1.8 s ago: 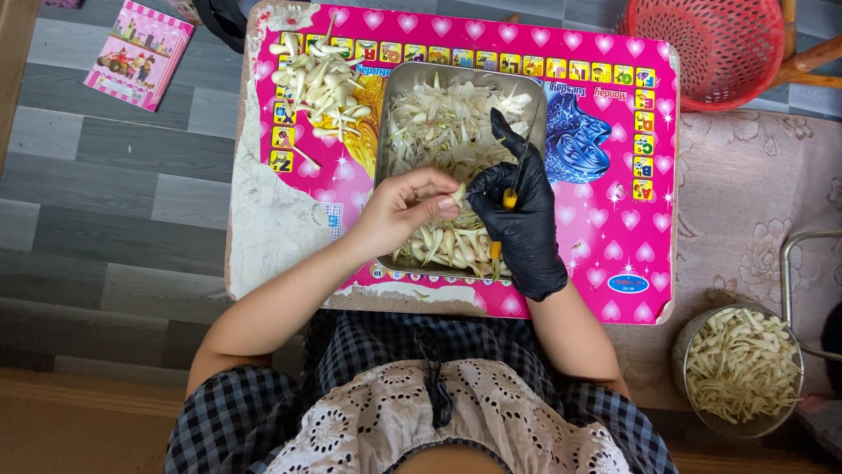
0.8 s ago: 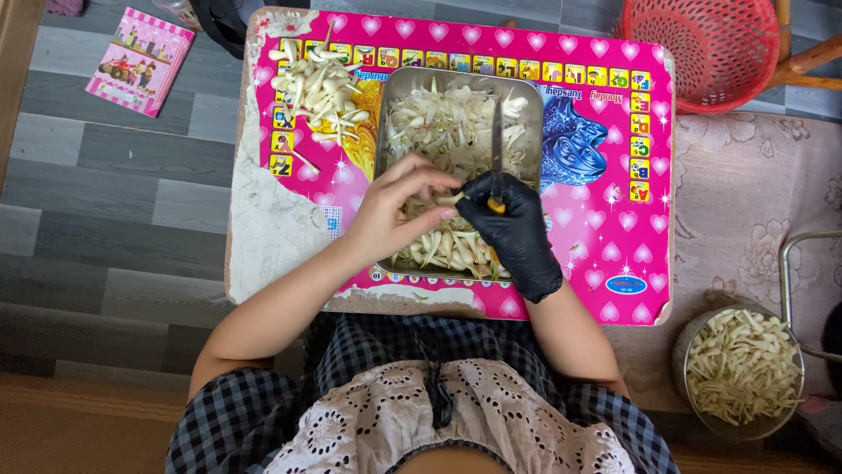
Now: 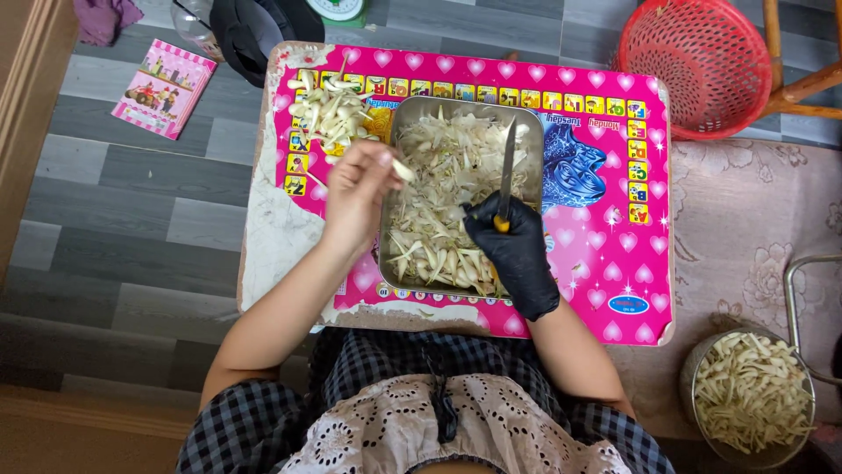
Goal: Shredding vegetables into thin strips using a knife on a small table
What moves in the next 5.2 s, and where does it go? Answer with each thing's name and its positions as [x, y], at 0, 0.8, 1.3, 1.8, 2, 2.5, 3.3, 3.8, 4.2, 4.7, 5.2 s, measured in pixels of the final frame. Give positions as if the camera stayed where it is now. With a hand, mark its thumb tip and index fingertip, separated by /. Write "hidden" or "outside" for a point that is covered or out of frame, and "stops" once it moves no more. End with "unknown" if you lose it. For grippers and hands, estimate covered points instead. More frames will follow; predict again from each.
knife with yellow handle: [504, 207] [494, 205] [487, 215] [498, 205] [495, 206] [506, 204] [487, 214] [495, 206] [511, 199] stops
small white scallion bulb: [401, 170] [444, 204] [450, 208] [457, 207] [454, 209] [467, 204] [454, 222] [451, 211] [423, 183] hidden hidden
left hand: [389, 153]/[392, 153] [451, 217]/[453, 202] [453, 219]/[460, 193] [450, 210]/[458, 181] [446, 207]/[457, 189] [434, 206]/[448, 184] [444, 213]/[447, 212] [437, 203]/[438, 210] [411, 171]/[407, 180] [323, 108]/[308, 90] [306, 102]/[306, 76]
right hand: [463, 220]/[472, 217] [451, 221]/[459, 208] [456, 217]/[456, 214] [464, 218]/[468, 210] [459, 220]/[464, 213] [474, 212]/[478, 205] [448, 229]/[460, 220] [463, 222]/[467, 213] [470, 201]/[483, 170] [471, 204]/[477, 165] [479, 203]/[478, 165]

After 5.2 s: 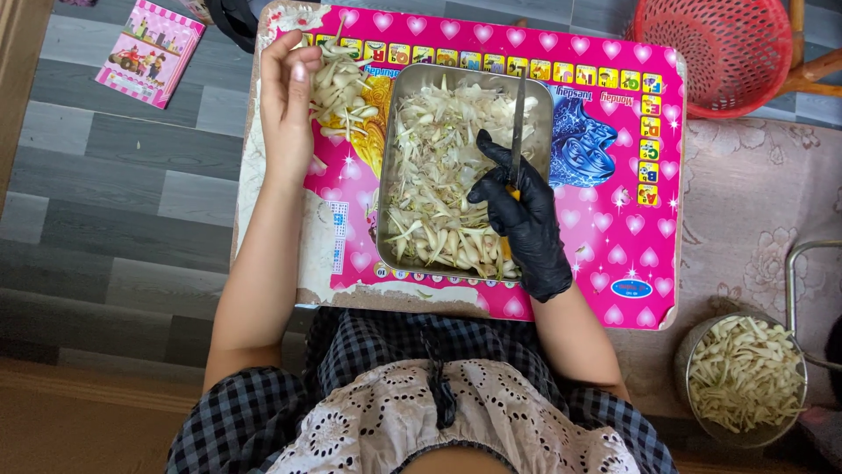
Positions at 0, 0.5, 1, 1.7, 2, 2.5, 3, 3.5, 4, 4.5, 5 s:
knife with yellow handle: [513, 178] [539, 181] [497, 217] [468, 242] [470, 226] [471, 242] [487, 244] [461, 251] [459, 257] [482, 242] [477, 255]
long-stemmed white scallion bulb: hidden hidden [461, 196] [432, 233] [443, 225] [441, 226] [455, 223] [448, 219] [440, 224] [442, 223] [452, 231]
left hand: [299, 67]/[298, 38] [481, 225]/[483, 208] [445, 213]/[447, 199] [438, 230]/[440, 226] [441, 227]/[440, 219] [437, 229]/[436, 224] [434, 225]/[435, 219] [422, 216]/[427, 208] [422, 228]/[414, 222] [426, 229]/[421, 225] [438, 243]/[437, 246]
right hand: [485, 182]/[484, 141] [535, 171]/[506, 143] [494, 232]/[497, 188] [475, 263]/[477, 216] [469, 261]/[474, 209] [470, 260]/[473, 218] [494, 256]/[482, 225] [461, 271]/[468, 228] [463, 280]/[461, 232] [489, 258]/[476, 219] [479, 261]/[471, 223]

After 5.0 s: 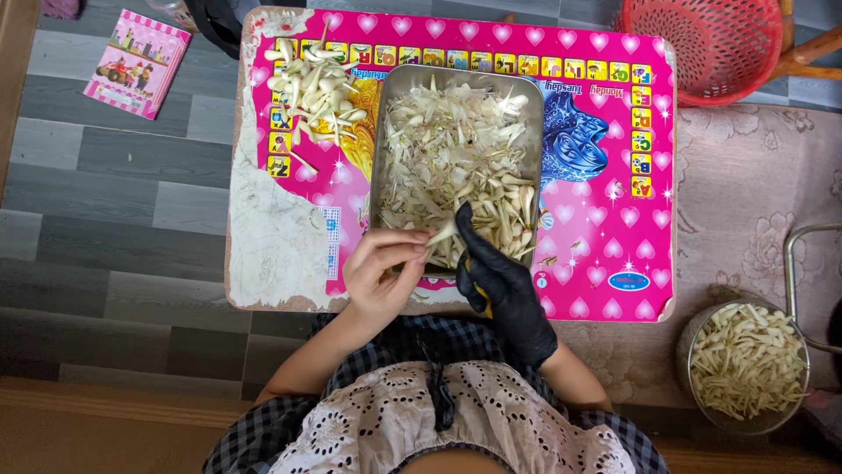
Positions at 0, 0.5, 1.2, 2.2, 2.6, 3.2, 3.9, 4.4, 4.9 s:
knife with yellow handle: [468, 257] [455, 266] [450, 275] [473, 270] [460, 270] [462, 267] [462, 271] [460, 273] [480, 270]
long-stemmed white scallion bulb: [442, 234] [444, 233] [444, 249] [442, 249] [450, 249] [433, 261] [432, 253] [433, 261] [469, 271]
left hand: [428, 246]/[427, 250] [425, 264]/[423, 274] [427, 267]/[423, 284] [431, 272]/[429, 288] [437, 280]/[434, 293] [435, 260]/[436, 252] [434, 255]/[436, 246] [433, 260]/[433, 260] [463, 273]/[473, 264]
right hand: [471, 263]/[461, 224] [459, 285]/[464, 225] [460, 295]/[466, 245] [482, 279]/[468, 247] [458, 294]/[470, 244] [469, 284]/[464, 253] [462, 290]/[461, 243] [463, 297]/[461, 255] [477, 275]/[478, 242]

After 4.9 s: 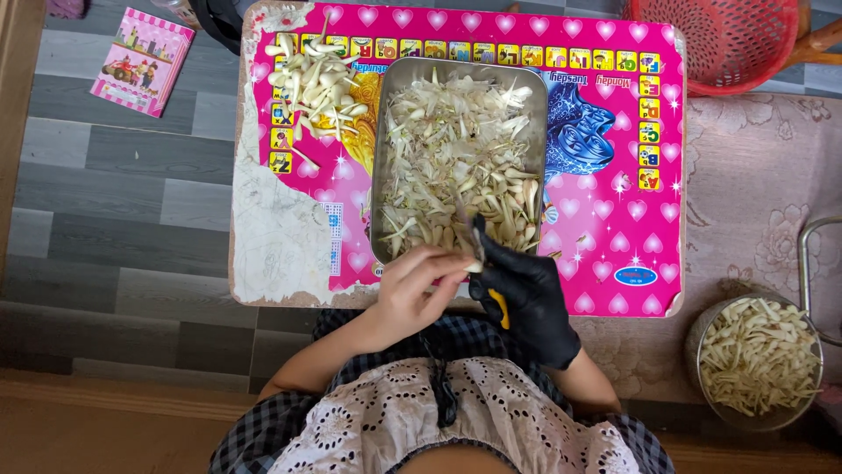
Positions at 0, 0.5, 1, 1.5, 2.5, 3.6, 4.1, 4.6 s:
knife with yellow handle: [482, 265] [470, 257] [463, 276] [459, 274] [464, 285] [461, 274] [467, 278] [468, 272]
long-stemmed white scallion bulb: [470, 266] [443, 242] [450, 251] hidden hidden [445, 248] [446, 266] [438, 272]
left hand: [463, 268]/[473, 259] [432, 243]/[441, 231] [448, 254]/[445, 246] [443, 265]/[440, 262] [447, 271]/[446, 268] [437, 249]/[431, 233] [458, 268]/[457, 268] [463, 266]/[453, 274]
right hand: [478, 269]/[479, 237] [472, 275]/[478, 227] [468, 282]/[467, 236] [464, 299]/[459, 260] [474, 306]/[460, 263] [455, 301]/[457, 249] [463, 295]/[471, 246] [469, 292]/[474, 256]

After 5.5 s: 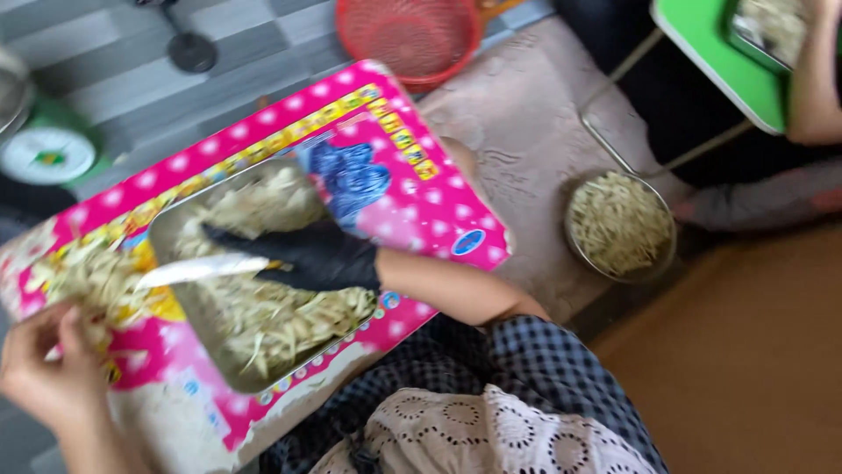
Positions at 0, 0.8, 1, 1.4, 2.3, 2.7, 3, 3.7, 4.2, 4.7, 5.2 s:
knife with yellow handle: [250, 265] [250, 266] [250, 268] [250, 255] [247, 252] [269, 212] [286, 181] [287, 182] [262, 232] [233, 292] [268, 242]
short white scallion bulb: hidden hidden hidden hidden hidden hidden hidden hidden [254, 266] [209, 274] [212, 279]
left hand: [70, 310]/[67, 306] [72, 305]/[58, 293] [83, 304]/[67, 290] [79, 303]/[58, 292] [107, 297]/[111, 289] [192, 295]/[188, 279] [288, 275]/[289, 259] [316, 258]/[311, 245] [262, 274]/[256, 257] [220, 283]/[202, 267] [216, 290]/[226, 257]
right hand: [254, 277]/[218, 233] [259, 270]/[228, 242] [260, 270]/[229, 245] [256, 270]/[223, 233] [252, 267]/[222, 230] [286, 202]/[266, 200] [280, 185]/[265, 166] [278, 187]/[263, 173] [261, 242]/[243, 213] [253, 292]/[214, 263] [279, 244]/[247, 223]

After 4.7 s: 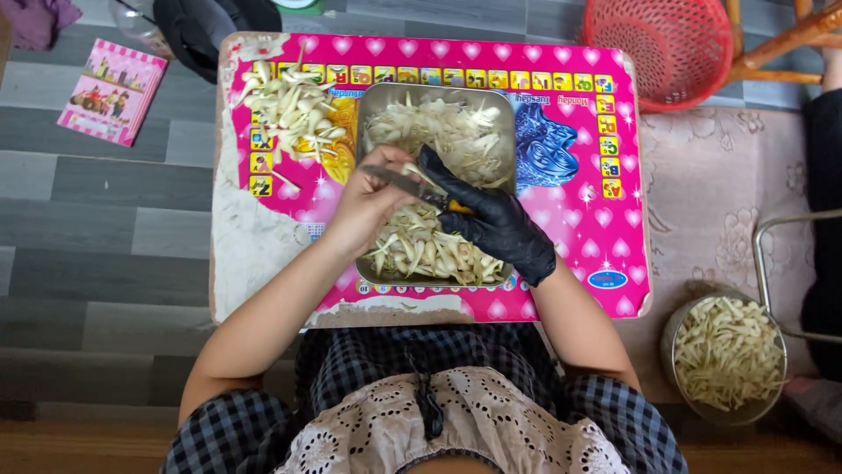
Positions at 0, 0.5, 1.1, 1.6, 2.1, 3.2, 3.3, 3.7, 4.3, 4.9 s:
knife with yellow handle: [439, 200] [477, 175] [469, 180] [454, 195] [477, 171] [414, 183] [407, 185] [412, 189] stops
left hand: [418, 184]/[410, 161] [410, 187]/[432, 165] [420, 171]/[417, 175] [405, 180]/[401, 188] [403, 171]/[402, 155] [397, 174]/[362, 106] [391, 179]/[369, 115] [390, 172]/[388, 143] [392, 181]/[398, 163] [392, 183]/[395, 178]
right hand: [456, 210]/[440, 167] [485, 183]/[472, 148] [485, 194]/[450, 154] [463, 210]/[435, 166] [483, 179]/[462, 118] [419, 206]/[412, 153] [403, 204]/[393, 152] [405, 209]/[401, 154] [407, 205]/[405, 155] [406, 201]/[407, 160]

